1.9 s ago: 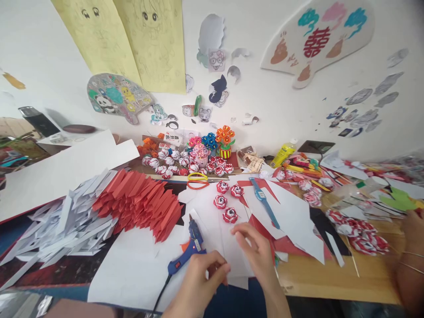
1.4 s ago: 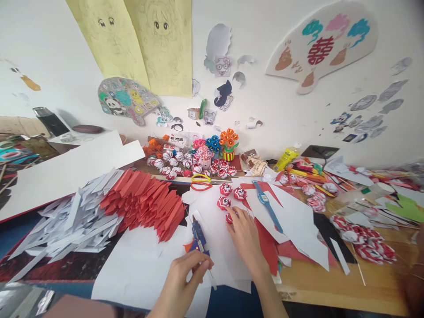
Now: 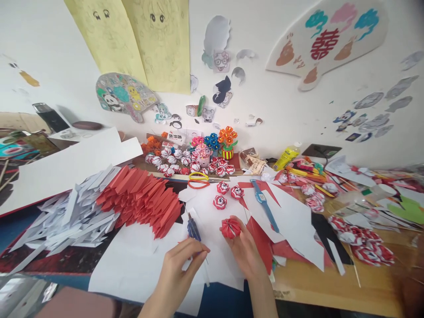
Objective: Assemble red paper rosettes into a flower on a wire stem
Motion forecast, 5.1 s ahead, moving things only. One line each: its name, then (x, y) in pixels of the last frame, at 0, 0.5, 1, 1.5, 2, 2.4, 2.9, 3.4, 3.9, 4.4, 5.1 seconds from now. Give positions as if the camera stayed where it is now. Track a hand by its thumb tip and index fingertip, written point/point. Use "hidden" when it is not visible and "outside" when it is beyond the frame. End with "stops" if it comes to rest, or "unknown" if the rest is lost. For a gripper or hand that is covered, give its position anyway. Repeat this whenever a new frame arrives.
red paper rosette: (231, 228) (221, 215) (217, 218) (217, 220) (211, 219) (210, 219) (214, 218) (216, 216) (214, 220) (218, 224) (221, 228)
thin wire stem: hidden hidden hidden (184, 230) (183, 234) (192, 234) (195, 232) (202, 231) (203, 234) (204, 234) (209, 236)
left hand: (205, 251)/(207, 256) (196, 235)/(199, 242) (198, 234)/(202, 240) (190, 236)/(194, 240) (192, 241)/(196, 245) (196, 247)/(198, 255) (197, 251)/(200, 256) (202, 251)/(205, 256) (201, 255)/(206, 258) (203, 255)/(208, 259) (208, 255)/(211, 260)
right hand: (241, 229)/(232, 218) (220, 222)/(225, 210) (219, 224)/(221, 209) (214, 226)/(208, 215) (210, 225)/(214, 209) (212, 224)/(210, 211) (215, 225)/(213, 210) (216, 223)/(218, 209) (215, 226)/(215, 211) (217, 228)/(217, 216) (217, 231)/(221, 214)

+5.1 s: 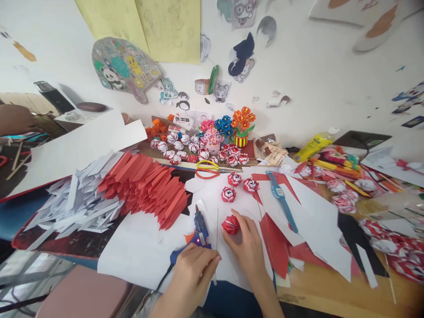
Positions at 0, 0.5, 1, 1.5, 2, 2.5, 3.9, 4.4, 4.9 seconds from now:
blue hot glue gun: (199, 231) (199, 231) (199, 231) (199, 231) (198, 237) (202, 248) (201, 239) stops
thin wire stem: (217, 235) (217, 234) (225, 250) (260, 253) hidden hidden (238, 251) stops
left hand: (216, 257)/(220, 263) (215, 256)/(220, 262) (218, 260)/(217, 272) (197, 257)/(190, 237) (191, 255)/(187, 235) (189, 265)/(192, 277) (188, 250)/(196, 254) unknown
right hand: (227, 228)/(232, 210) (229, 233)/(230, 212) (238, 249)/(242, 222) (280, 260)/(269, 248) (244, 248)/(248, 228) (229, 237)/(237, 215) (231, 235)/(239, 220) stops

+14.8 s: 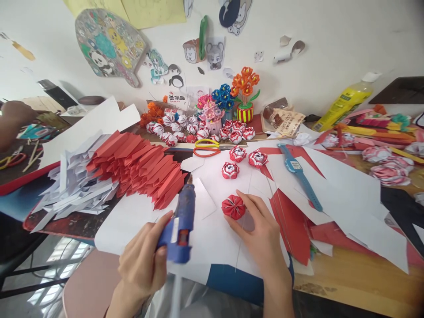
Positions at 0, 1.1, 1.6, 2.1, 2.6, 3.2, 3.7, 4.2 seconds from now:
red paper rosette: (233, 208) (226, 215) (224, 218) (231, 213) stops
thin wire stem: (242, 230) (242, 230) (239, 230) (210, 176) (208, 199) (211, 206) (209, 217) (213, 224)
right hand: (232, 214)/(237, 192) (225, 221)/(228, 200) (224, 225)/(227, 204) (229, 222)/(248, 196) (229, 220)/(235, 200) (228, 220)/(232, 201) unknown

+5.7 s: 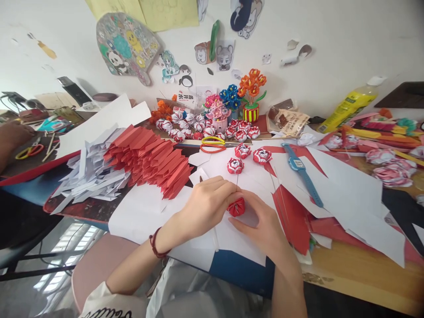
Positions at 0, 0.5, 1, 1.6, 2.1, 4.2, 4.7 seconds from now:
red paper rosette: (237, 206) (239, 209) (243, 210) (246, 213) (243, 202) (231, 146) (223, 162)
thin wire stem: (237, 180) (243, 175) (251, 180) (271, 186) (284, 177) hidden hidden
left hand: (239, 194)/(238, 199) (241, 195)/(241, 198) (245, 199)/(244, 204) (253, 205)/(248, 207) (239, 201)/(238, 185) unknown
right hand: (232, 216)/(234, 192) (233, 215)/(236, 196) (234, 214)/(241, 202) (235, 211)/(242, 204) (236, 206)/(243, 196) (227, 151)/(232, 141) (215, 160)/(221, 150)

